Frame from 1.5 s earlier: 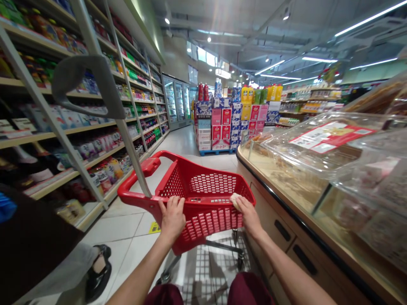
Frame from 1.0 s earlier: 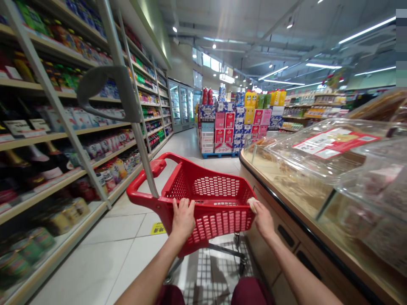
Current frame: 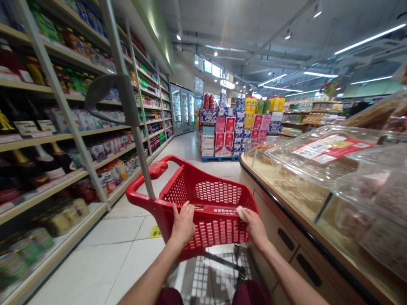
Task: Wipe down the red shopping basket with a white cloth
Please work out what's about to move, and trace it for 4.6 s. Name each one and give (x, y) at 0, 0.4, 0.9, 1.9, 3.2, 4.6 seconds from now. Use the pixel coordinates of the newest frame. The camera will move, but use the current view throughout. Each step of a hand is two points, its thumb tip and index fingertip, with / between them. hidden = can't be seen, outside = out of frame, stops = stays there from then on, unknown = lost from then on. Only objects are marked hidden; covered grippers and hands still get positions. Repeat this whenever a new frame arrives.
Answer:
white cloth: (241, 213) (226, 213) (222, 211) (151, 168) (214, 198) (264, 223)
red wheeled shopping basket: (205, 208) (204, 207) (210, 209) (205, 209) (211, 202) (211, 216)
left hand: (189, 221)/(196, 206) (190, 223)/(197, 207) (179, 218)/(186, 202) (154, 207)/(165, 200) (185, 206)/(193, 198) (204, 232)/(212, 229)
right hand: (247, 221)/(238, 211) (239, 222)/(230, 213) (226, 223)/(216, 208) (162, 186)/(148, 180) (222, 216)/(217, 207) (251, 228)/(248, 219)

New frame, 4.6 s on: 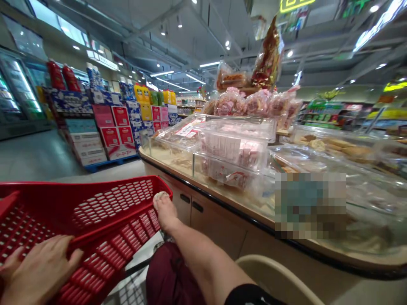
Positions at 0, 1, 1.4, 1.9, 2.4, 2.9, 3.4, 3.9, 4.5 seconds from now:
white cloth: (159, 199) outside outside outside hidden outside (8, 269) outside outside
red wheeled shopping basket: (86, 233) (87, 245) (90, 243) (83, 252) (106, 239) (104, 237) (100, 236) (96, 234) (93, 235)
left hand: (77, 259)/(93, 246) outside outside outside unknown
right hand: (147, 211)/(144, 205) outside outside (36, 277)/outside (95, 250)/(77, 246) (96, 247)/(78, 248) (99, 243)/(77, 243) (99, 244)/(76, 242) (106, 247)/(86, 241)

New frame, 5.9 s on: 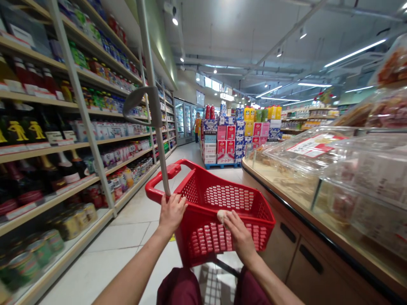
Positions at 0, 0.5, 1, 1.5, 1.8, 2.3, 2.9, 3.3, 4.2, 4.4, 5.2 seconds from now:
white cloth: (223, 217) (233, 227) (241, 226) (262, 227) (269, 209) (253, 226) (241, 225) (219, 238) (166, 196) (165, 181) (178, 193)
red wheeled shopping basket: (216, 213) (215, 212) (219, 213) (212, 211) (206, 207) (212, 207) (211, 205) (212, 206) (211, 206) (209, 206) (214, 202)
left hand: (186, 204)/(186, 200) (185, 201)/(185, 201) (185, 201)/(185, 200) (181, 199)/(181, 198) (182, 201)/(183, 197) (191, 198)/(193, 197) (192, 199)/(196, 195) (184, 206)/(193, 197) (157, 200)/(166, 188) (158, 199)/(168, 186) (164, 200)/(169, 187)
right hand: (231, 235)/(222, 226) (241, 238)/(230, 228) (251, 233)/(241, 224) (269, 239)/(265, 225) (267, 226)/(266, 211) (263, 235)/(255, 221) (247, 230)/(237, 222) (229, 234)/(217, 227) (172, 206)/(165, 202) (170, 189)/(161, 185) (190, 199)/(181, 192)

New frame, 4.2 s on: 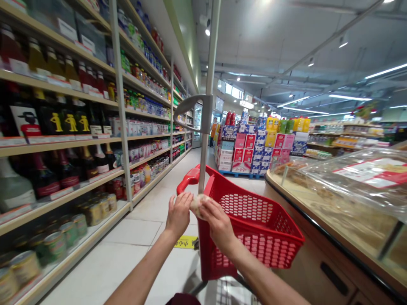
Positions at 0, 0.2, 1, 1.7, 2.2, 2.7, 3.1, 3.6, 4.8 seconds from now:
white cloth: (198, 205) (197, 188) (207, 202) (238, 213) (246, 212) (246, 208) (259, 210) (278, 213) (288, 218)
red wheeled shopping basket: (245, 225) (241, 223) (247, 220) (244, 216) (243, 211) (241, 209) (239, 204) stops
left hand: (186, 207)/(195, 195) (187, 205)/(196, 193) (193, 207)/(198, 194) (215, 208)/(219, 200) (223, 205)/(224, 200) stops
right hand: (204, 218)/(196, 211) (202, 198)/(193, 191) (220, 211)/(210, 202) (247, 220)/(239, 211) (251, 217)/(243, 208) (254, 213)/(245, 205) (263, 219)/(257, 208) (278, 223)/(270, 211) (289, 222)/(281, 215)

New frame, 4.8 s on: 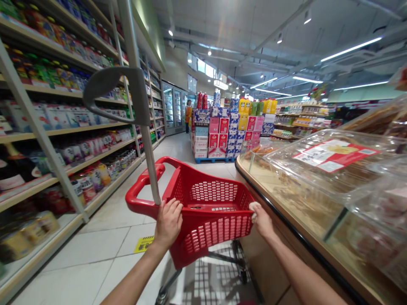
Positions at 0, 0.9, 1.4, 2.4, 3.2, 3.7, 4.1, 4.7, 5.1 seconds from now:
white cloth: (254, 209) (227, 213) (186, 211) (161, 209) (162, 217) (167, 211) (182, 208) (175, 212) (180, 208)
red wheeled shopping basket: (203, 210) (200, 216) (201, 219) (202, 220) (203, 219) (202, 212) (199, 211) (187, 210) (189, 200)
left hand: (180, 213)/(184, 206) (149, 207)/(157, 198) (143, 223)/(156, 204) (146, 221)/(157, 203) (144, 222)/(157, 205) (156, 212)/(159, 198) (158, 210)/(162, 196) (159, 205)/(162, 192) (159, 205)/(160, 188)
right hand: (255, 214)/(248, 207) (231, 218)/(223, 208) (190, 218)/(179, 204) (168, 222)/(157, 212) (169, 237)/(159, 228) (175, 220)/(167, 210) (189, 222)/(182, 211) (177, 224)/(172, 218) (184, 214)/(179, 205)

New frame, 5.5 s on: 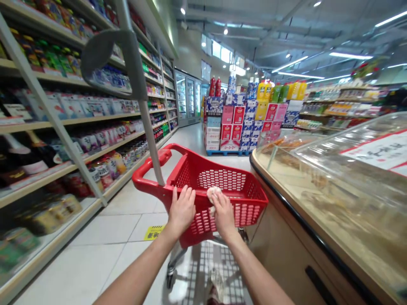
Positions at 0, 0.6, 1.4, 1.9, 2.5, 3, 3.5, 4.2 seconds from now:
white cloth: (213, 195) (259, 201) (254, 200) (245, 205) (237, 212) (226, 210) (202, 227) (147, 232)
red wheeled shopping basket: (210, 197) (206, 199) (191, 197) (191, 199) (193, 197) (194, 197) (191, 203) (187, 202)
left hand: (193, 204)/(196, 191) (182, 207)/(189, 190) (171, 211)/(180, 192) (170, 209)/(179, 193) (171, 209)/(180, 193) (173, 208)/(182, 193) (161, 213)/(175, 196) (126, 203)/(143, 186)
right hand: (225, 207)/(219, 195) (255, 207)/(247, 196) (251, 217)/(248, 203) (245, 218)/(242, 207) (240, 222)/(234, 212) (229, 219)/(221, 211) (206, 226)/(198, 219) (151, 225)/(144, 225)

